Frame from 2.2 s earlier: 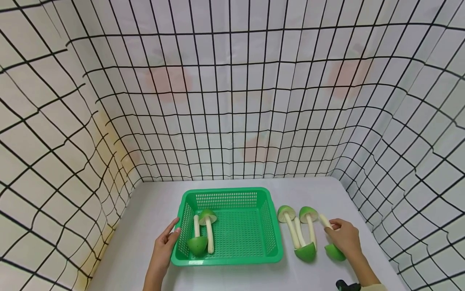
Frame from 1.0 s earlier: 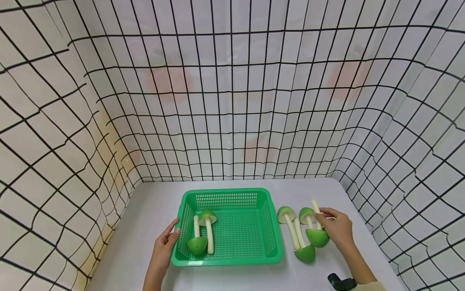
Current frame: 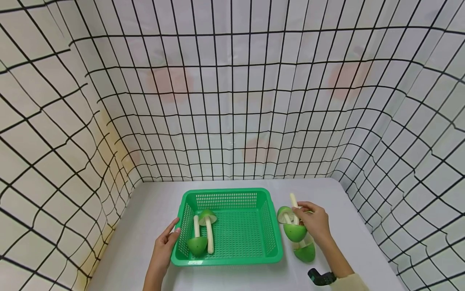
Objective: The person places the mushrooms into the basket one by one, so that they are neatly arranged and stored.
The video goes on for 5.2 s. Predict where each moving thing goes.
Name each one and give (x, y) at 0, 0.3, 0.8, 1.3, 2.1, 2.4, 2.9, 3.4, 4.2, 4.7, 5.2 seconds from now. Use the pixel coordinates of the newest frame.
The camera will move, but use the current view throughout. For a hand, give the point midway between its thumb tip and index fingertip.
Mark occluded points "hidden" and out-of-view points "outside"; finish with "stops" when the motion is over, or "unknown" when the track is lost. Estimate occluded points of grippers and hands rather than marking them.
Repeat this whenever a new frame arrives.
green-capped toy mushroom: (295, 221) (290, 221) (279, 221) (269, 221) (255, 226) (250, 227) (240, 228) (234, 230) (226, 234) (222, 238) (222, 239)
right hand: (297, 205) (292, 204) (281, 203) (272, 204) (255, 210) (250, 211) (241, 213) (235, 215) (227, 222) (224, 226) (224, 227)

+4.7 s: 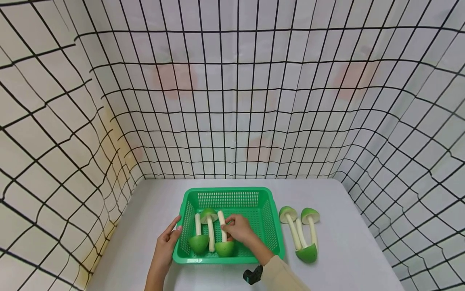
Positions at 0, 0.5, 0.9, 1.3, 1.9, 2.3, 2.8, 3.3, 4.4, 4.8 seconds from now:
right hand: (225, 225) (226, 226) (228, 226) (228, 226) (230, 225) (234, 223) (245, 216) (256, 211) (285, 210) (295, 214)

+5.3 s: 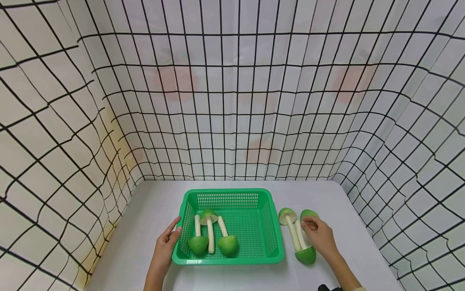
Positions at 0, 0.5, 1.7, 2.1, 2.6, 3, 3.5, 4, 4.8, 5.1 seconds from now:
green-capped toy mushroom: (310, 221) (310, 221) (312, 226) (312, 226) (315, 223) (317, 221) (317, 215) (311, 210) (296, 203) (289, 205)
right hand: (305, 220) (313, 228) (315, 234) (316, 233) (318, 232) (320, 229) (319, 223) (314, 218) (297, 211) (290, 212)

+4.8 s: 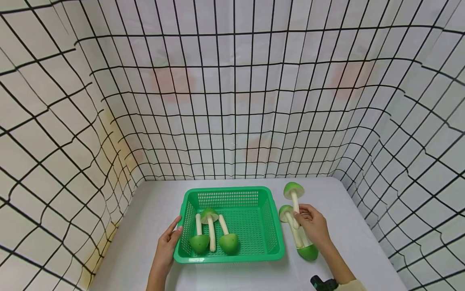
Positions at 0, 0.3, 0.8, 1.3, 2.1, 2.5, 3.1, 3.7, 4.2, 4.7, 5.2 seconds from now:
green-capped toy mushroom: (295, 200) (288, 201) (276, 201) (265, 200) (249, 207) (243, 212) (238, 219) (235, 224) stops
right hand: (297, 208) (290, 209) (278, 208) (267, 208) (252, 215) (246, 219) (241, 224) (240, 229) stops

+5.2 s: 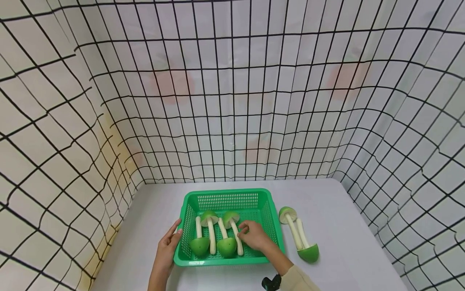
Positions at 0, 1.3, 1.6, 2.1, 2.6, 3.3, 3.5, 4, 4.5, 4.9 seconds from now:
right hand: (241, 230) (271, 215) (282, 215) (302, 218) (308, 223) (308, 232) (306, 233) (306, 234) (307, 232) (307, 227)

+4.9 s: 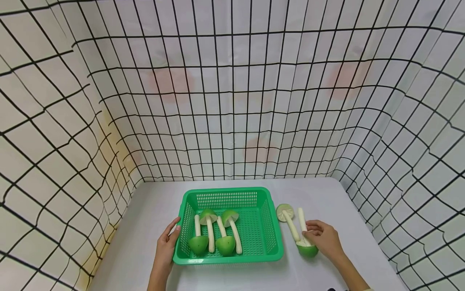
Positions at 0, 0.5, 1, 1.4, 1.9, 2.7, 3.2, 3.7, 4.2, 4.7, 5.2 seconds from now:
green-capped toy mushroom: (305, 236) (304, 231) (302, 225) (292, 219) (280, 216) (261, 220) (253, 225) (248, 230) (247, 234) stops
right hand: (306, 226) (306, 221) (303, 215) (294, 209) (282, 206) (262, 210) (255, 215) (250, 221) (249, 224) stops

